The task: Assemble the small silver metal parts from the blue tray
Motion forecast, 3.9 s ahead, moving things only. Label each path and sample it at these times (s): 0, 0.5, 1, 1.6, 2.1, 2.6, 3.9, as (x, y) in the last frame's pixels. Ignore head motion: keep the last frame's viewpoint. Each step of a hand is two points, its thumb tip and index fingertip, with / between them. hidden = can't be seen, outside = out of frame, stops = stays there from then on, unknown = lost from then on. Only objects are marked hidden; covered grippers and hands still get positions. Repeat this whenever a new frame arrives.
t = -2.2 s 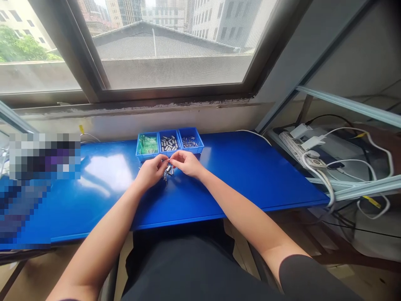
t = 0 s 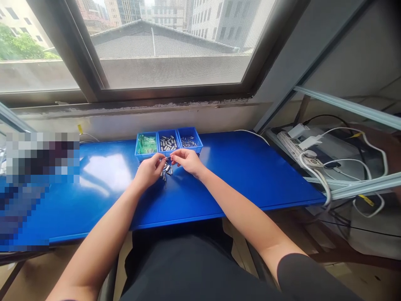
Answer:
thin silver metal pin: (170, 156) (172, 155) (183, 146) (184, 147) (181, 158) (170, 163) (171, 162)
right hand: (168, 157)/(171, 157) (171, 155)/(172, 154) (182, 145)/(183, 146) (186, 149)/(184, 147) (182, 158)/(182, 158) (168, 171)/(166, 168) (176, 171)/(167, 166)

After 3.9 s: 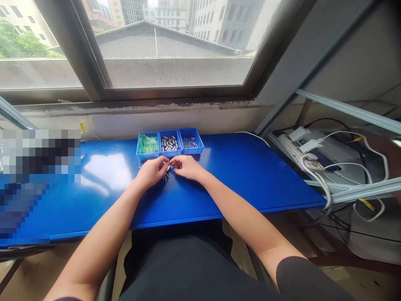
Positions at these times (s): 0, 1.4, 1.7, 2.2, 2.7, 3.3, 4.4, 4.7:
right hand: (177, 171)/(168, 166) (174, 168)/(173, 162) (174, 167)/(172, 162) (171, 163)/(170, 162) stops

